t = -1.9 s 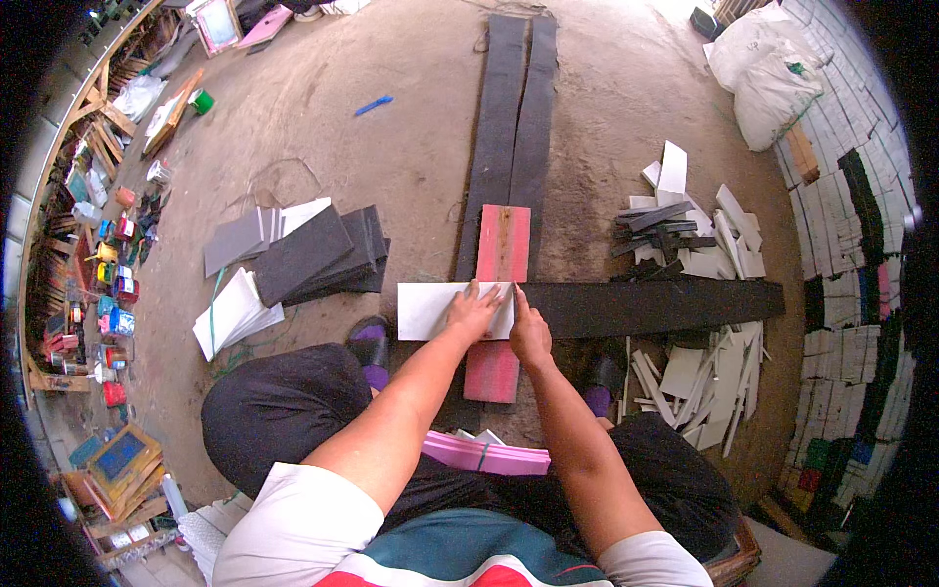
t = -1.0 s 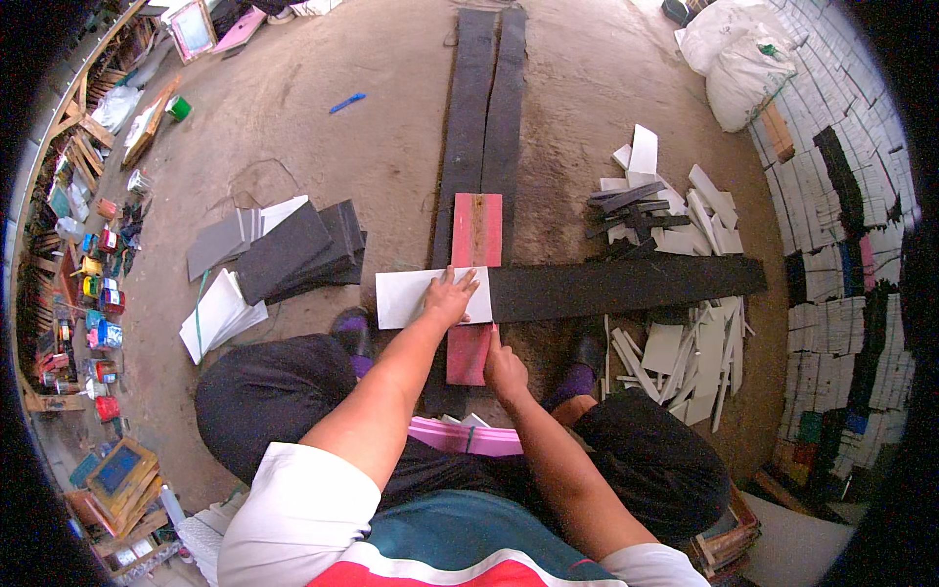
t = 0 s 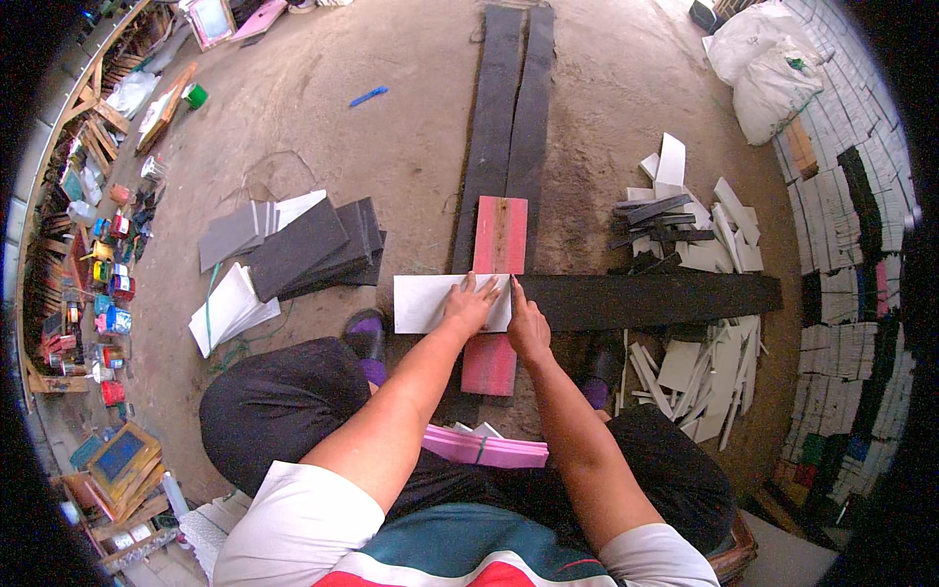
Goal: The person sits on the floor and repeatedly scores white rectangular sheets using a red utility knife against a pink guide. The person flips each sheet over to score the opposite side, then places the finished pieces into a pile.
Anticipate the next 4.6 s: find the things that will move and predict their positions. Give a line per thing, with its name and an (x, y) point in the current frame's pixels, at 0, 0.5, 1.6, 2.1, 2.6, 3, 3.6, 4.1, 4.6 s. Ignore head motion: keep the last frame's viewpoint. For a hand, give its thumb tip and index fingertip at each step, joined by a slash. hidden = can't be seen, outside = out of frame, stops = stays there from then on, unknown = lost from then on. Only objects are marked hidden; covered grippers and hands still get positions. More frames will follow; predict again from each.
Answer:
red utility knife: (515, 285) (515, 284) (517, 340) (516, 284) (513, 283) (513, 316) (519, 332) (516, 282) (511, 282)
right hand: (520, 316)/(519, 280) (517, 312)/(518, 279) (521, 363)/(522, 334) (520, 314)/(519, 279) (516, 308)/(517, 280) (512, 339)/(516, 313) (523, 354)/(523, 329) (522, 312)/(520, 277) (512, 305)/(513, 281)

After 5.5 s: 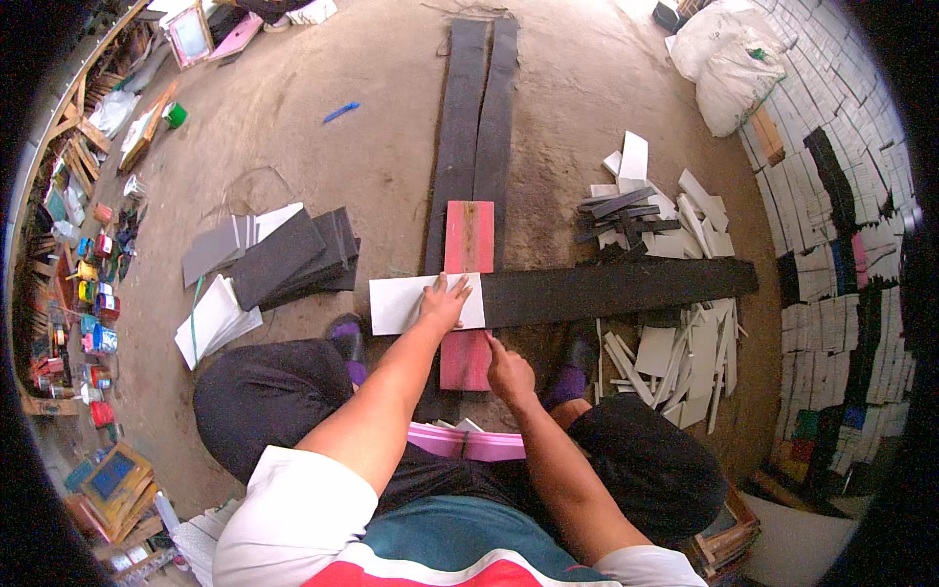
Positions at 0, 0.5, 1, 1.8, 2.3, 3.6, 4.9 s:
white rectangular template sheet: (415, 304) (418, 307) (416, 307) (418, 305) (418, 306) (413, 306) (420, 245)
red utility knife: (490, 339) (488, 283) (483, 283) (489, 343) (487, 283) (498, 335) (499, 253)
left hand: (457, 327)/(469, 287) (457, 317)/(472, 288) (457, 315)/(470, 287) (460, 328)/(472, 287) (459, 326)/(471, 289) (454, 326)/(462, 267) (349, 258)/(362, 256)
right hand: (498, 361)/(493, 335) (495, 309)/(490, 276) (484, 302)/(486, 280) (495, 367)/(494, 341) (496, 312)/(491, 280) (500, 353)/(507, 334) (482, 263)/(484, 267)

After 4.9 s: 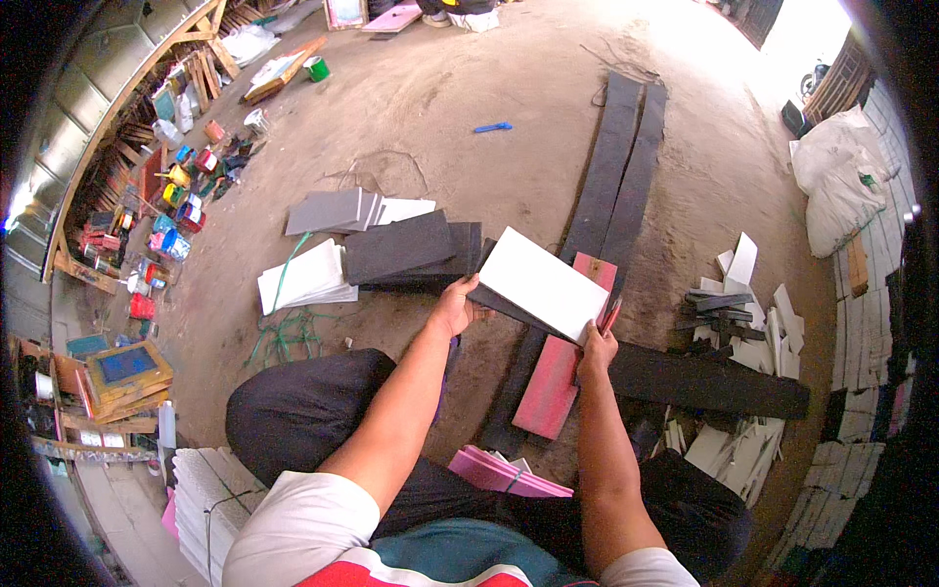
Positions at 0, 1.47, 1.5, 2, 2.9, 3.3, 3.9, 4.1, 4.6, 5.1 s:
white rectangular template sheet: (543, 283) (657, 365) (646, 355) (633, 360) (561, 356) stops
red utility knife: (609, 316) (693, 415) (684, 404) (687, 388) (617, 365) (616, 364) (615, 363) (616, 363) (611, 364) (608, 364)
long black foam strip: (704, 383) (711, 393) (703, 378) (712, 381) (675, 377) stops
black rectangular foam piece: (506, 307) (434, 250) stops
left hand: (474, 272)/(485, 274) (576, 366)/(566, 367) (570, 361)/(559, 362) (568, 338)/(567, 332) (505, 339)/(515, 341) (504, 338)/(514, 340) (502, 336)/(512, 338) (508, 337)/(514, 341) (513, 338)/(504, 322) (514, 341)/(504, 327)
right hand: (591, 319)/(590, 323) (675, 401)/(672, 402) (670, 399)/(668, 400) (677, 389)/(673, 393) (612, 372)/(614, 374) (612, 370)/(614, 374) (611, 369)/(613, 373) (611, 369)/(613, 373) (608, 370)/(613, 372) (604, 373)/(610, 366)

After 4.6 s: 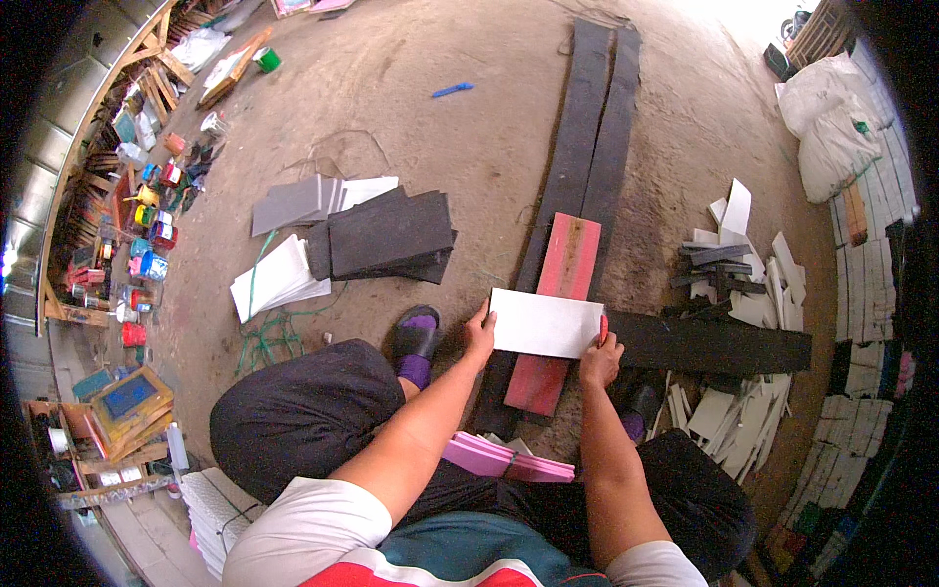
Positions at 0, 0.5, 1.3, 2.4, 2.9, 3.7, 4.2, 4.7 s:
white rectangular template sheet: (546, 323) (545, 324) (495, 323) (505, 324) (481, 321) stops
red utility knife: (603, 329) (600, 329) (574, 328) (559, 330) (557, 331) (559, 316) (558, 313) (549, 355)
long black foam strip: (669, 342) (668, 344) (641, 343) (645, 345) (654, 345) stops
left hand: (496, 311)/(486, 295) (498, 313)/(486, 300) (445, 311)/(437, 297) (515, 309)/(514, 282) (531, 320)/(536, 298) stops
right hand: (600, 336)/(606, 337) (597, 339)/(603, 331) (563, 339)/(576, 328) (549, 343)/(556, 348) (548, 344)/(554, 349) (554, 345)/(561, 315) (552, 342)/(561, 313) (542, 380)/(556, 353)

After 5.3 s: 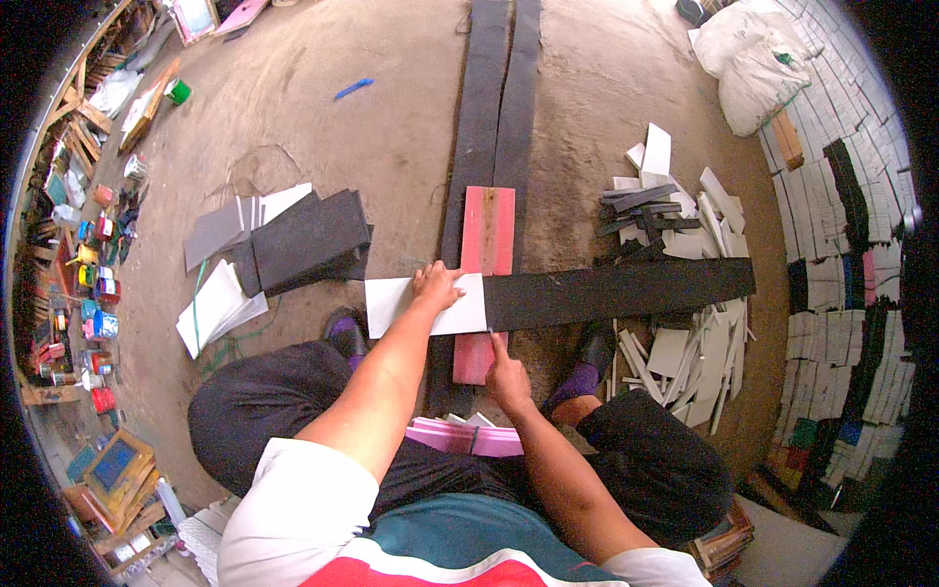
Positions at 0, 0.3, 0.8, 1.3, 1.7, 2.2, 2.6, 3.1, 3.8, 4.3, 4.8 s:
red utility knife: (493, 336) (493, 287) (488, 284) (487, 298) (490, 335) (495, 339) (500, 301) (490, 294) (489, 296) (508, 298) (493, 289)
left hand: (463, 294)/(462, 273) (464, 294)/(464, 273) (464, 295)/(463, 274) (464, 295)/(462, 275) (463, 292)/(462, 272) (464, 292)/(462, 271) (466, 293)/(465, 271) (460, 263)/(455, 264) (480, 273)/(481, 282) (469, 280)/(464, 264) (465, 294)/(467, 273)
right hand: (496, 366)/(497, 332) (495, 313)/(497, 281) (486, 313)/(493, 279) (486, 322)/(492, 296) (489, 361)/(494, 332) (501, 353)/(496, 333) (500, 316)/(501, 291) (492, 310)/(486, 307) (493, 311)/(487, 311) (507, 311)/(511, 300) (495, 319)/(499, 288)

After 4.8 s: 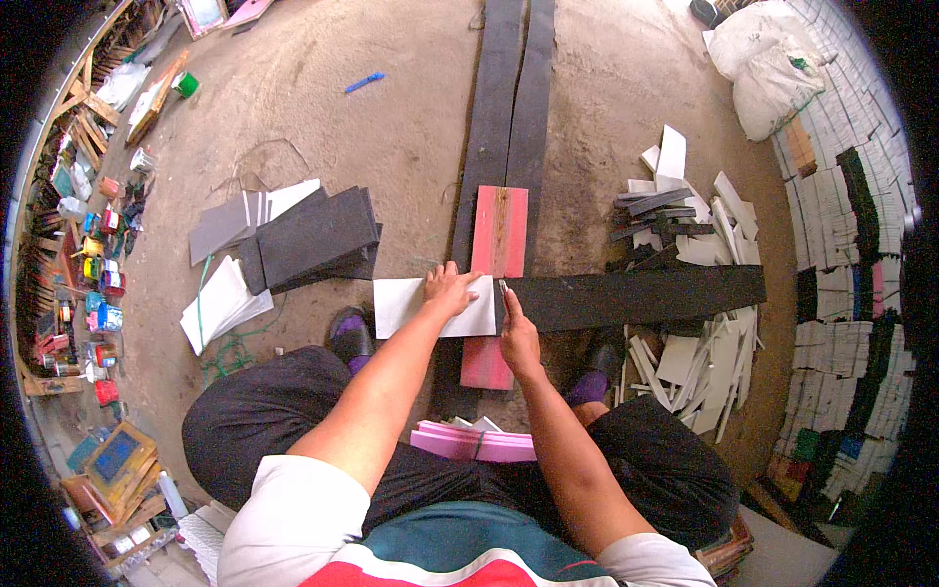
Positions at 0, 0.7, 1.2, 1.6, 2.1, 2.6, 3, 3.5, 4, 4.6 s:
red utility knife: (505, 291) (498, 285) (497, 324) (505, 345) (501, 286) (498, 284) (500, 317) (502, 343) (505, 291) (495, 283)
right hand: (506, 321)/(511, 290) (502, 317)/(502, 284) (494, 349)/(503, 321) (508, 369)/(507, 340) (507, 315)/(505, 283) (497, 310)/(501, 283) (498, 341)/(504, 315) (505, 372)/(504, 342) (511, 320)/(509, 287) (493, 315)/(500, 282)

